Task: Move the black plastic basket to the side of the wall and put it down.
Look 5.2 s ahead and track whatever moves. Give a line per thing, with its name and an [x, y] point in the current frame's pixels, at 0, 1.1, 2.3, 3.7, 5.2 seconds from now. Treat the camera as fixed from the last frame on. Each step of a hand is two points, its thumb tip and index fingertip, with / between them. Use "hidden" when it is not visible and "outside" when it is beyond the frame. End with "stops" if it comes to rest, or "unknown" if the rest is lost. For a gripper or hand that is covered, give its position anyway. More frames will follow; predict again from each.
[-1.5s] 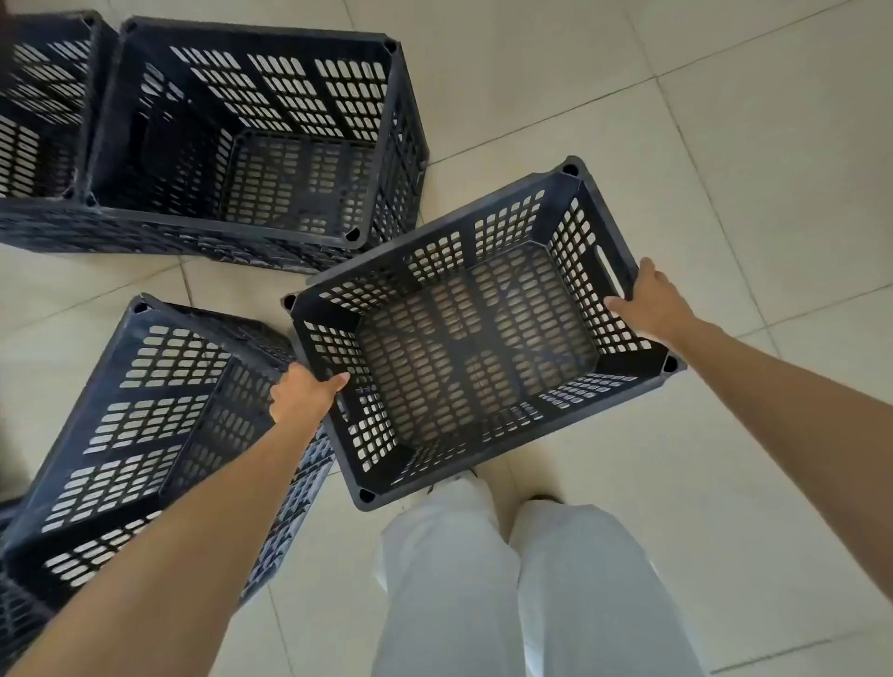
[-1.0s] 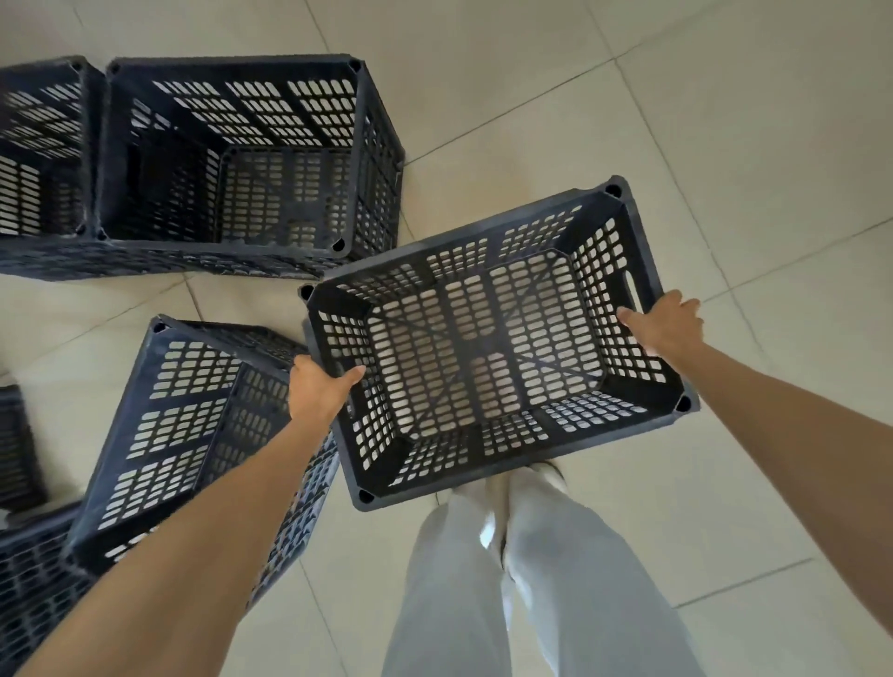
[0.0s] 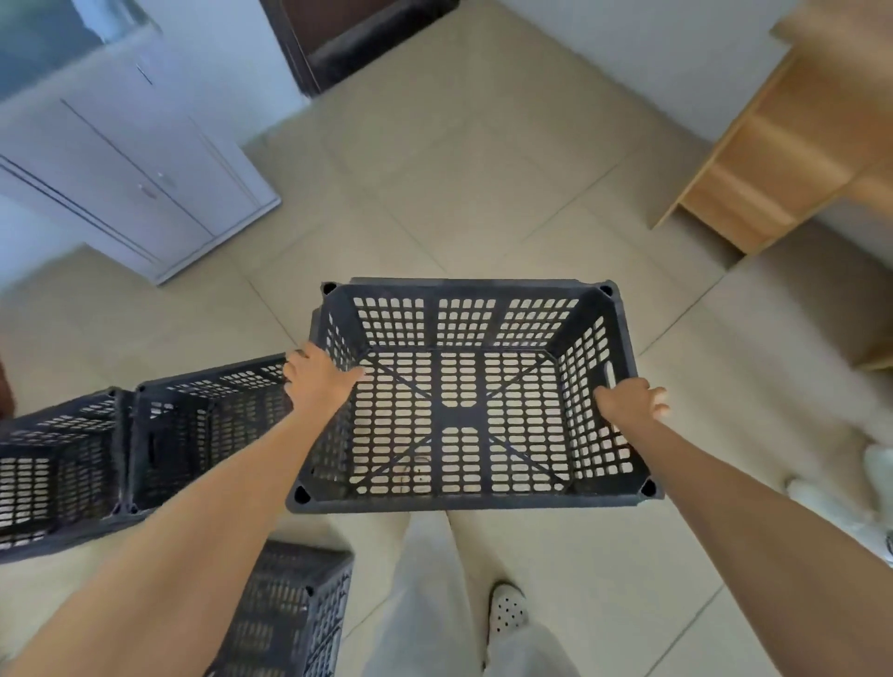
black plastic basket: [467, 398] outside outside [600, 25] outside
left hand: [365, 368]/[307, 349] outside outside outside outside
right hand: [602, 389]/[639, 388] [585, 7]/[607, 29] outside [637, 47]/[652, 54] outside

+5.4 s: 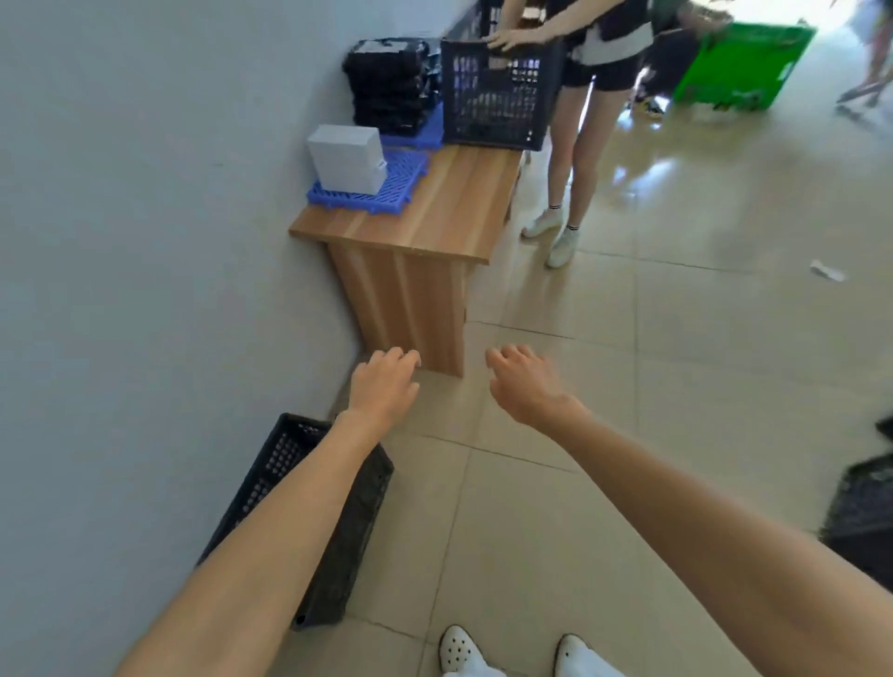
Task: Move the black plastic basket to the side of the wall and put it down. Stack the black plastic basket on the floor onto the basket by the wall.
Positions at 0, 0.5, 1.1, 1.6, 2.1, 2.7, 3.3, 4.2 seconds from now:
left hand: [416, 379]/[416, 360] [827, 421]/[835, 399] outside outside outside outside outside outside
right hand: [499, 376]/[491, 362] outside outside outside outside outside outside outside

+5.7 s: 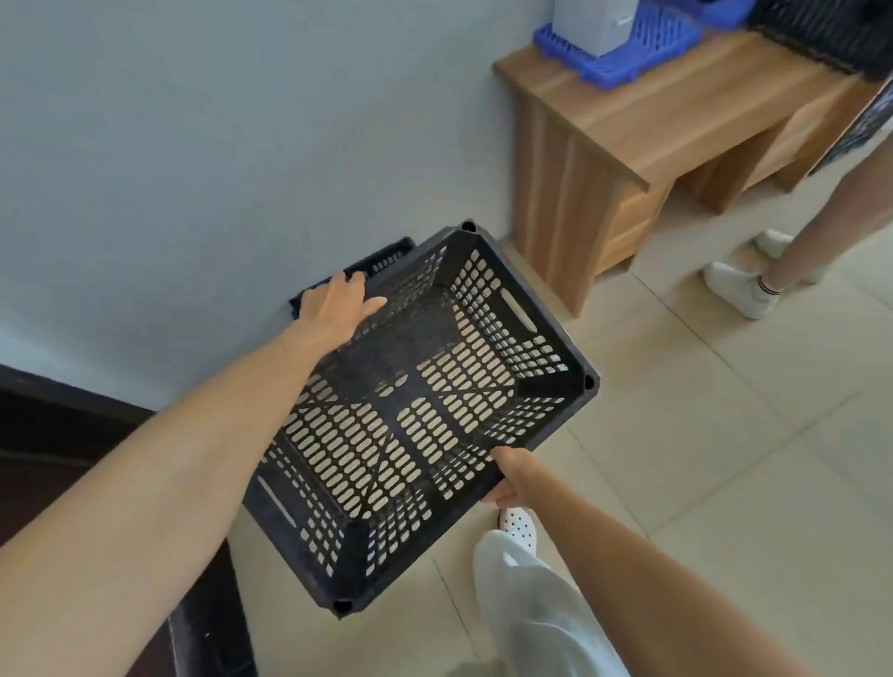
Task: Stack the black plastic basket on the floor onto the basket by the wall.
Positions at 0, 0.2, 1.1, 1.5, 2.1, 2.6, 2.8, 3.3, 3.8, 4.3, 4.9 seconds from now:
black plastic basket: [412, 416] [371, 362] [332, 263] [339, 253] [339, 251] [336, 247] [335, 246] [337, 239] [342, 251] stops
left hand: [381, 295]/[355, 279] [329, 256]/[311, 253] [312, 197]/[313, 198] [312, 194]/[319, 197] [315, 205]/[333, 190] [320, 211]/[327, 191] [320, 210]/[324, 194] [288, 253]/[290, 235] [286, 296]/[263, 271] [278, 295]/[253, 270] [343, 302]/[362, 282]
right hand: [495, 454]/[491, 473] [448, 395]/[447, 412] [374, 307]/[366, 304] [380, 295]/[373, 298] [380, 279]/[375, 287] [376, 268]/[381, 279] [374, 267]/[384, 274] [409, 218]/[399, 198] [416, 238]/[406, 212] [409, 234]/[409, 207] [411, 230]/[407, 208]

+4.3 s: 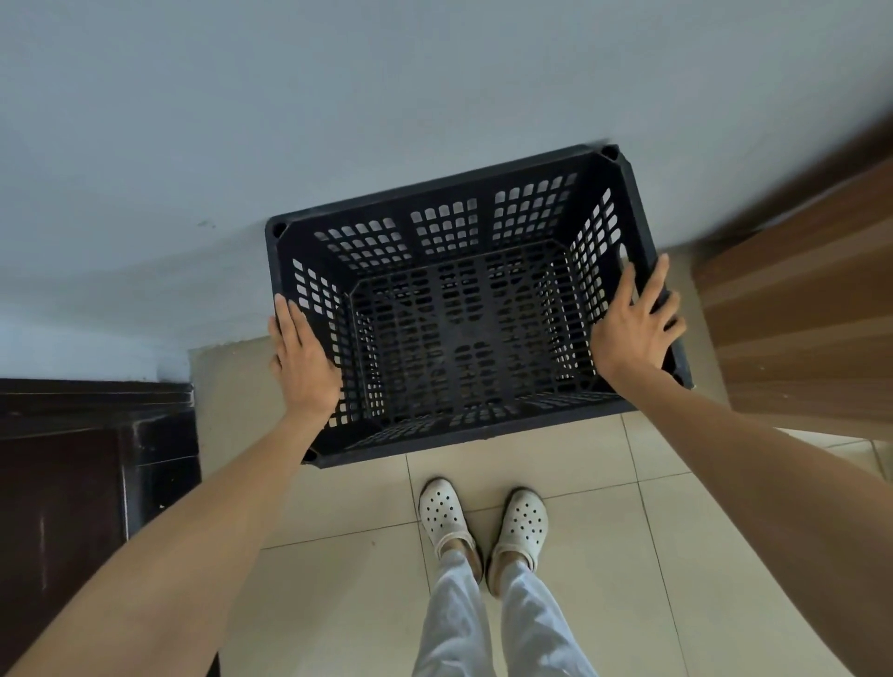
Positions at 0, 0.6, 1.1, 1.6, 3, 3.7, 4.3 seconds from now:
black plastic basket: [467, 307] [459, 309] [449, 316] stops
left hand: [327, 363]/[289, 307] [446, 437]/[490, 405] [435, 435]/[481, 408] [561, 427]/[554, 390] [425, 232]/[442, 183] [288, 321]/[317, 277] [303, 342]/[322, 326]
right hand: [610, 329]/[633, 270] [623, 331]/[632, 274] [633, 324]/[627, 269] [634, 324]/[625, 267] [539, 242]/[510, 187] [331, 272]/[280, 223] [325, 308]/[294, 265]

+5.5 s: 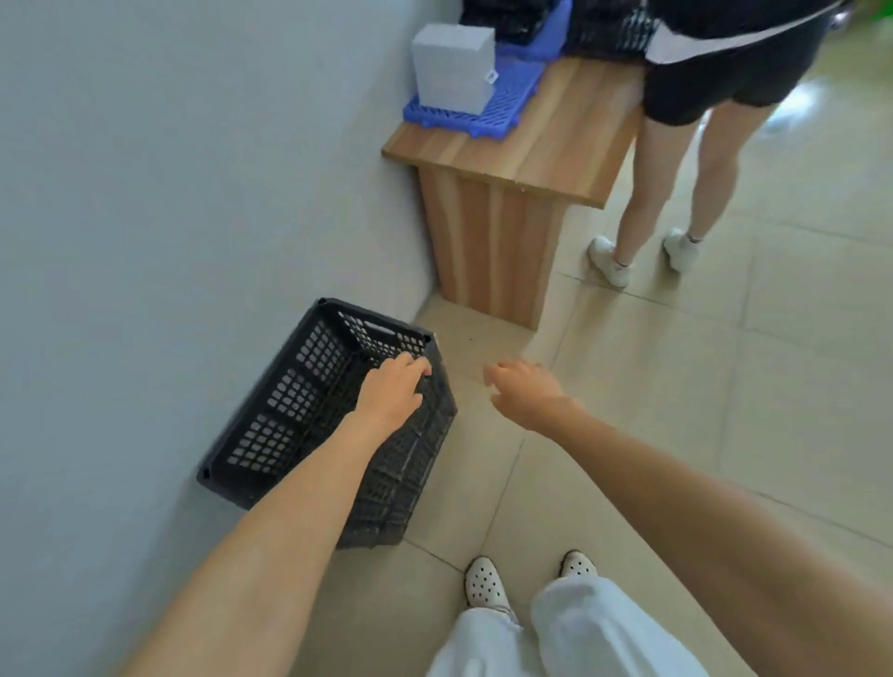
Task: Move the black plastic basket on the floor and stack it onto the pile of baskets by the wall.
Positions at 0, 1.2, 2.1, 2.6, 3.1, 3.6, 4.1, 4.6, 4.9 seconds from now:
left hand: [419, 392]/[425, 370] outside outside outside outside outside outside outside outside
right hand: [497, 388]/[490, 378] outside outside outside outside outside outside outside outside

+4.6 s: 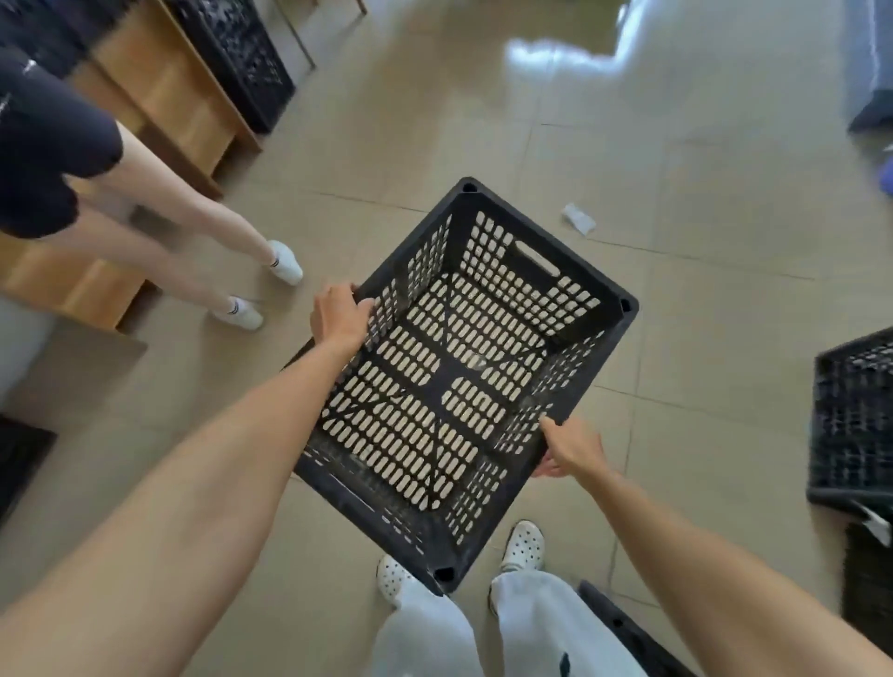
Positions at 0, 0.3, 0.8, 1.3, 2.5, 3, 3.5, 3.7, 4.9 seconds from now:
black plastic basket: [453, 384] [285, 422] [31, 540] outside outside outside outside outside outside
left hand: [369, 297]/[358, 294] [155, 356]/[153, 347] outside outside outside outside outside outside outside
right hand: [537, 423]/[536, 443] [375, 440]/[376, 463] [122, 515]/[140, 530] outside outside outside outside outside outside

